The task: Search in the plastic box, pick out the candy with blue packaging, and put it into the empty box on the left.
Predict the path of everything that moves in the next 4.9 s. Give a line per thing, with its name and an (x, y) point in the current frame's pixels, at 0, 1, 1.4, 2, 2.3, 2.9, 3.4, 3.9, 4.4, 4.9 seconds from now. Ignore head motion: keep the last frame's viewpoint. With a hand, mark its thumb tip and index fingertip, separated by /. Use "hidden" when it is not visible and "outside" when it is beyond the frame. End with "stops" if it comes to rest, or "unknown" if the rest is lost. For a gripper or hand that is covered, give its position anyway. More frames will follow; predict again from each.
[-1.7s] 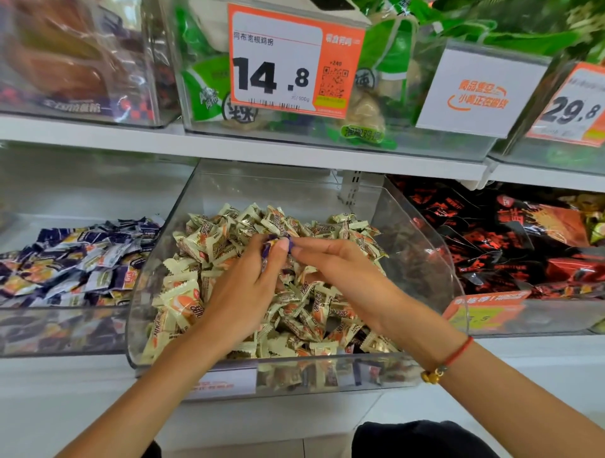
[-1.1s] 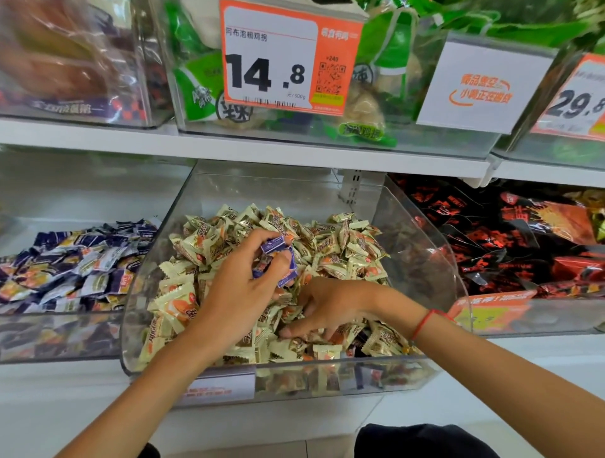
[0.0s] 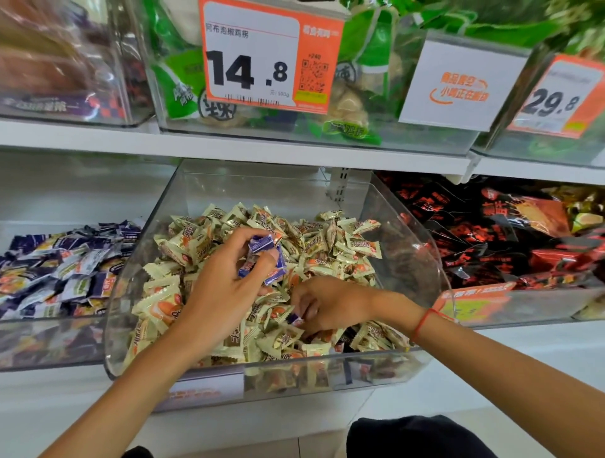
bunch of blue-wrapped candies: (266, 259) (265, 262) (268, 263) (268, 259) (54, 240) (25, 261) hidden hidden hidden hidden
blue-wrapped candy: (295, 318) (347, 306) (327, 316) (327, 281) (204, 283) (98, 257) hidden hidden hidden hidden
blue-wrapped candy: hidden hidden hidden hidden hidden hidden hidden hidden (350, 281) (329, 256)
left hand: (279, 250)/(282, 236) (286, 258)/(287, 235) (284, 255)/(286, 240) (290, 257)/(294, 237) (56, 217)/(69, 203) (45, 260)/(46, 232) (179, 254)/(190, 238) (315, 327)/(322, 314) (292, 340)/(304, 321) (329, 269)/(326, 255)
right hand: (301, 331)/(293, 319) (336, 333)/(337, 322) (318, 345)/(309, 324) (308, 277)/(322, 278) (197, 258)/(194, 253) (73, 266)/(70, 253) (351, 290)/(335, 293) (341, 345)/(351, 326) (340, 288)/(342, 286) (328, 256)/(318, 264)

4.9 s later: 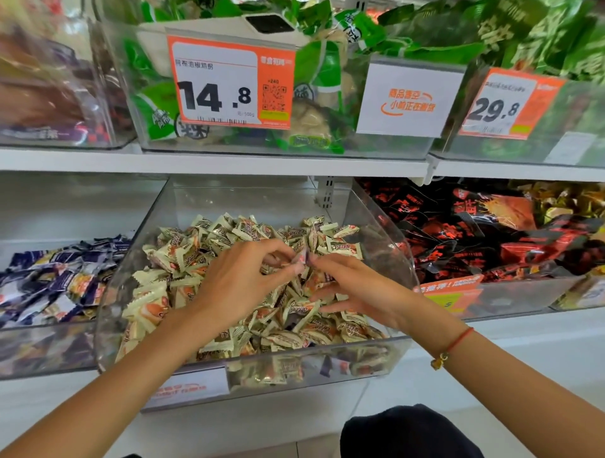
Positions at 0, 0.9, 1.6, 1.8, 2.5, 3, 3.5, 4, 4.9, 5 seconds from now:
blue-wrapped candy: (307, 258) (306, 311) (321, 298) (312, 310) (323, 264) (342, 256) (355, 266) (373, 243) (222, 248) (147, 237)
blue-wrapped candy: hidden hidden hidden hidden hidden hidden (313, 285) (354, 243) (194, 253) (114, 243)
blue-wrapped candy: hidden hidden hidden hidden hidden hidden hidden hidden (49, 254) outside
left hand: (306, 269)/(304, 256) (259, 305)/(278, 290) (280, 336)/(297, 313) (284, 331)/(295, 312) (266, 264)/(271, 254) (319, 353)/(326, 335) (313, 295)/(320, 281) (328, 334)/(325, 324) (83, 266)/(55, 247) (15, 255)/outside
right hand: (305, 258)/(298, 266) (304, 346)/(283, 322) (311, 328)/(294, 313) (305, 338)/(297, 320) (310, 254)/(307, 251) (319, 262)/(309, 258) (328, 271)/(320, 273) (352, 243)/(347, 249) (194, 252)/(194, 260) (113, 241)/(120, 250)

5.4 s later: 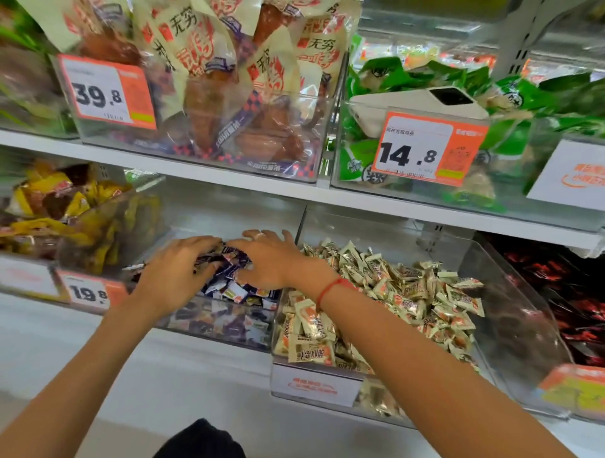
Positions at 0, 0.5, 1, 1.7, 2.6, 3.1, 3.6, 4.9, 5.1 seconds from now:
small bunch of blue-wrapped candies: hidden hidden hidden hidden (548, 329) hidden hidden (503, 299) (476, 285)
left hand: (214, 267)/(219, 243) (411, 315)/(426, 310) (484, 377)/(487, 357) (471, 433)/(472, 424) (491, 419)/(478, 401) (494, 404)/(510, 394) (493, 377)/(498, 363) (486, 309)/(479, 293) (436, 317)/(444, 303)
right hand: (237, 272)/(228, 242) (484, 347)/(468, 337) (527, 350)/(500, 353) (517, 351)/(493, 351) (553, 325)/(537, 321) (554, 347)/(535, 340) (549, 339)/(525, 331) (476, 295)/(479, 309) (460, 274)/(451, 290)

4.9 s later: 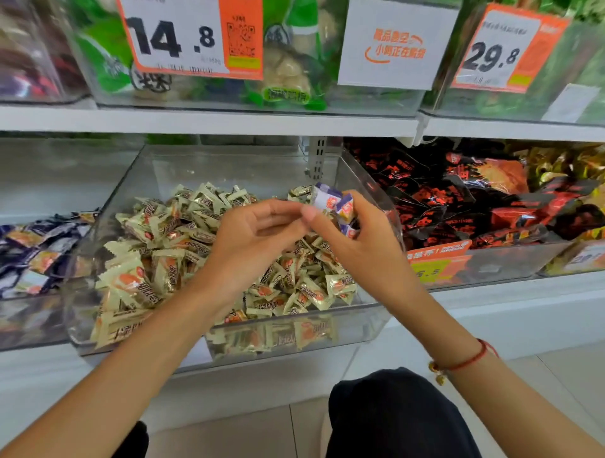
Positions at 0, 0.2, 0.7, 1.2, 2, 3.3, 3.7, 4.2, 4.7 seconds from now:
small bunch of blue-wrapped candies: (335, 206) (316, 198) (285, 286) (316, 274) (253, 283) (317, 245) (282, 292) (286, 261) (287, 292)
blue-wrapped candy: hidden hidden hidden hidden hidden (274, 276) (219, 232) (211, 242) (212, 242)
left hand: (315, 221)/(315, 206) (284, 243)/(290, 225) (260, 294)/(263, 282) (258, 291)/(260, 285) (238, 284)/(244, 279) (276, 279)/(269, 267) (213, 249)/(209, 232) (208, 257)/(204, 247) (209, 259)/(203, 242)
right hand: (305, 208)/(318, 223) (298, 190)/(295, 210) (266, 312)/(258, 296) (313, 282)/(298, 267) (255, 306)/(259, 277) (303, 258)/(318, 260) (271, 321)/(278, 304) (275, 290)/(269, 274) (282, 312)/(277, 286)

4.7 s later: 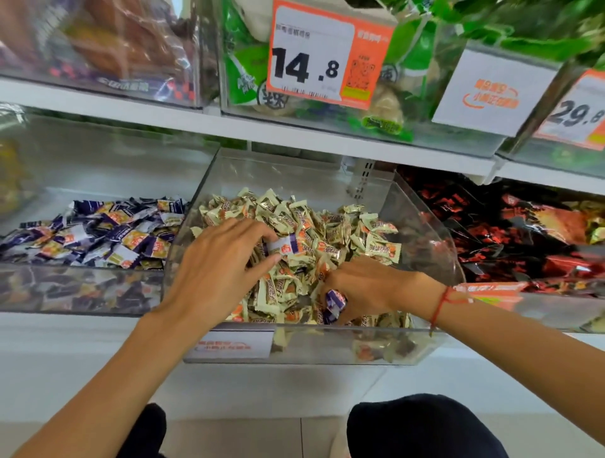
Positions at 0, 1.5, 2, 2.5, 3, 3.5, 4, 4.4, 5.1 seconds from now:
blue-wrapped candy: hidden hidden hidden hidden (336, 252) (283, 228) (284, 232) (283, 230) (107, 175)
blue-wrapped candy: hidden hidden hidden hidden hidden (311, 290) (311, 290) (276, 264) (183, 196)
left hand: (279, 261)/(273, 245) (309, 259)/(322, 234) (300, 277)/(308, 256) (297, 273)/(303, 255) (313, 266)/(312, 239) (291, 237)/(292, 216) (292, 237)/(291, 220) (293, 235)/(291, 215) (107, 178)/(109, 160)
right hand: (328, 322)/(323, 297) (316, 284)/(297, 264) (358, 332)/(343, 322) (302, 286)/(295, 266) (335, 252)/(330, 264) (308, 276)/(295, 257) (313, 293)/(302, 282) (307, 298)/(304, 290) (182, 209)/(187, 192)

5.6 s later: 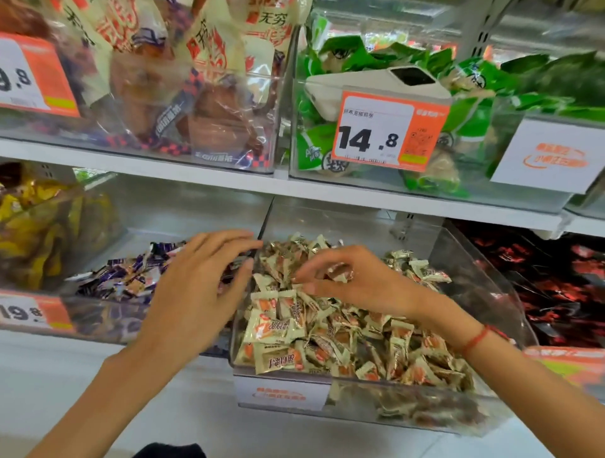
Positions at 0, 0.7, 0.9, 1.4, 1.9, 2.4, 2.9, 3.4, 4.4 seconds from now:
blue-wrapped candy: hidden hidden hidden (326, 341) (326, 341) (326, 341) (326, 341) (326, 341) (313, 278)
left hand: (252, 259)/(261, 241) (338, 321)/(336, 308) (338, 325)/(332, 315) (321, 324)/(329, 299) (322, 321)/(330, 297) (313, 318)/(330, 308) (315, 323)/(326, 315) (331, 316)/(330, 306) (323, 273)/(329, 285)
right hand: (304, 287)/(294, 276) (410, 327)/(380, 323) (411, 311)/(383, 313) (362, 337)/(342, 325) (409, 326)/(402, 327) (357, 364)/(341, 347) (349, 340)/(338, 332) (338, 342)/(322, 325) (337, 350)/(345, 355)

